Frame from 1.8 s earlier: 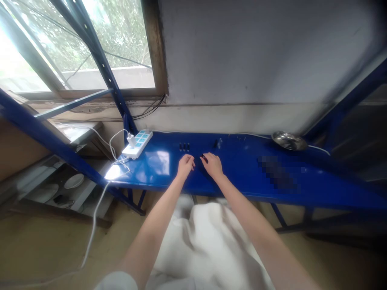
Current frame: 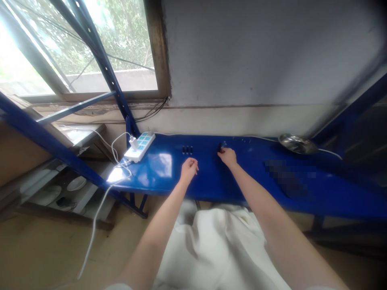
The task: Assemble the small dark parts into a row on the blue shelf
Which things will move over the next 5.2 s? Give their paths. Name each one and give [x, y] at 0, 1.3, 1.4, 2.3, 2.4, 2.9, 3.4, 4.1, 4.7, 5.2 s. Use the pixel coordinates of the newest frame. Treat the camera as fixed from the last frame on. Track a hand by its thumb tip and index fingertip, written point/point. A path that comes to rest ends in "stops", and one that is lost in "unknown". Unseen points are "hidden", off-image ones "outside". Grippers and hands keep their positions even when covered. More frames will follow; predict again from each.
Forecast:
small dark-capped tube: [192, 150] [192, 150] [192, 150] [192, 150] [192, 150] [192, 150] [196, 152] [204, 155] [207, 163] [210, 158]
left hand: [197, 162]/[198, 163] [196, 163]/[197, 164] [197, 163]/[197, 164] [196, 163]/[197, 164] [196, 163]/[197, 164] [196, 163]/[196, 157] [199, 158]/[192, 146] [200, 155]/[202, 153] [204, 159]/[203, 160] [200, 158]/[201, 160]
right hand: [219, 153]/[219, 155] [222, 153]/[223, 154] [222, 153]/[223, 154] [225, 155]/[225, 155] [225, 153]/[224, 153] [218, 158]/[215, 155] [217, 158]/[214, 156] [215, 156]/[212, 157] [211, 158]/[213, 166] [218, 157]/[215, 161]

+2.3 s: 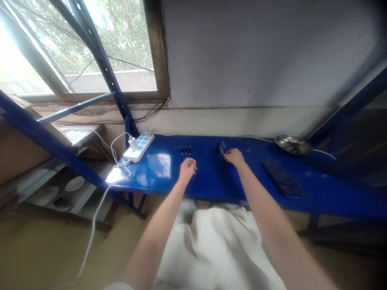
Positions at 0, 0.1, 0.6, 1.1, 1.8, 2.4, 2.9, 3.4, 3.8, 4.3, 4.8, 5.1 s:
small dark-capped tube: [190, 151] [190, 151] [190, 151] [195, 152] [202, 155] [206, 162] [209, 158] [210, 158] [206, 159] [204, 160] [203, 161] [204, 163]
left hand: [195, 163]/[196, 163] [195, 163]/[196, 164] [195, 163]/[195, 157] [197, 158]/[191, 146] [198, 155]/[200, 153] [202, 159]/[202, 160] [199, 158]/[200, 160] [204, 161]/[203, 160] [202, 159]/[201, 159] [203, 160]/[202, 160] stops
right hand: [223, 155]/[223, 155] [223, 153]/[222, 153] [216, 158]/[213, 155] [215, 158]/[212, 156] [213, 156]/[211, 157] [210, 158]/[212, 166] [216, 156]/[213, 161] [218, 156]/[215, 158] [210, 159]/[208, 160] [205, 162]/[202, 163] [204, 164]/[200, 165] [203, 165]/[202, 168]

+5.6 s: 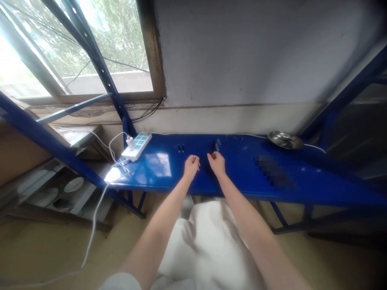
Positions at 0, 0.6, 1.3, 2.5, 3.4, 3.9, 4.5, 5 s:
small dark-capped tube: [210, 155] [215, 150] stops
small dark-capped tube: [183, 148] [183, 148] [183, 148] [183, 148] [183, 148] [183, 148] [184, 145] [198, 145]
left hand: [198, 159]/[199, 161] [199, 159]/[200, 162] [199, 159]/[200, 162] [199, 159]/[200, 162] [194, 144]/[194, 147] [184, 147]/[186, 142] [182, 147]/[186, 146] [196, 145]/[197, 144]
right hand: [208, 154]/[210, 156] [214, 153]/[214, 154] [217, 154]/[217, 154] [218, 150]/[215, 152] [207, 153]/[203, 153] stops

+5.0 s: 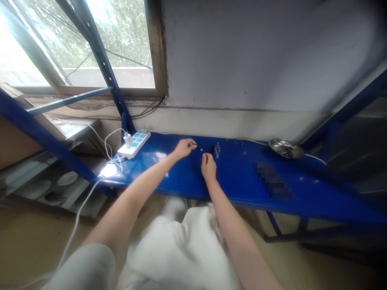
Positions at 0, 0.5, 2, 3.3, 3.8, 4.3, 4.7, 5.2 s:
small dark-capped tube: [197, 147] [194, 160] [196, 150] [201, 144] [221, 149] [214, 155] stops
left hand: [195, 147]/[196, 146] [192, 160]/[192, 158] [192, 143]/[191, 146] [202, 144]/[197, 144] [168, 149]/[167, 154] [161, 157]/[162, 161] [165, 157]/[165, 161] [169, 158]/[169, 162]
right hand: [205, 155]/[202, 156] [200, 157]/[199, 164] [203, 148]/[200, 153] [195, 148]/[198, 151] [221, 150]/[224, 151] [212, 158]/[214, 159] [211, 158]/[212, 159] [215, 160]/[214, 160]

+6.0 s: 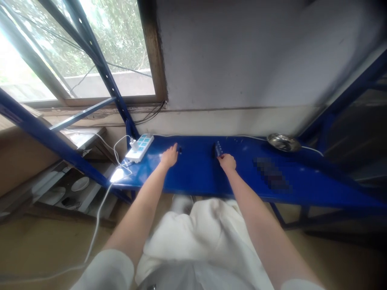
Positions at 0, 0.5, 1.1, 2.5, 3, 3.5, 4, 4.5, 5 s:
small dark-capped tube: [180, 150] [181, 149] [187, 144] [194, 142] [194, 144] [198, 146] [188, 158] stops
left hand: [178, 152]/[177, 144] [178, 153]/[181, 144] [182, 144]/[184, 142] [191, 139]/[190, 147] [191, 139]/[191, 142] [187, 144]/[185, 145] [185, 160]/[185, 161] [186, 162]/[184, 159] [176, 161]/[176, 154]
right hand: [218, 157]/[219, 159] [220, 158]/[223, 156] [219, 142]/[219, 144] [199, 139]/[201, 150] [196, 145]/[197, 146] [197, 151]/[198, 151] [192, 160]/[191, 160] [191, 160]/[191, 160] [195, 160]/[198, 154]

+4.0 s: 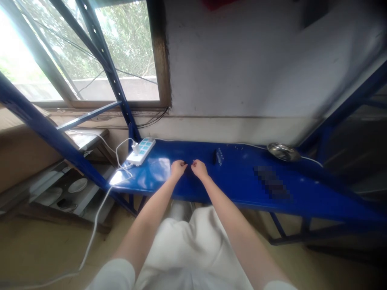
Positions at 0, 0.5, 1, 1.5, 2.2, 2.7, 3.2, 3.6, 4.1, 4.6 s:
small dark-capped tube: [189, 164] [189, 165] [191, 163] [191, 163] [190, 161] [190, 161] [191, 162] [190, 158] [174, 159] [173, 159]
left hand: [186, 165]/[186, 166] [187, 167]/[185, 164] [178, 166]/[178, 158] [183, 166]/[187, 159] [187, 159]/[188, 158] [187, 159]/[187, 157] [191, 161]/[191, 159] [191, 161]/[190, 162] [175, 162]/[174, 163] [175, 162]/[174, 163]
right hand: [193, 166]/[192, 166] [192, 165]/[192, 165] [196, 165]/[200, 159] [196, 166]/[199, 159] [192, 166]/[193, 166] [194, 165]/[193, 168] [194, 164]/[194, 167] [193, 163]/[192, 163] [197, 164]/[194, 162] [197, 162]/[194, 160]

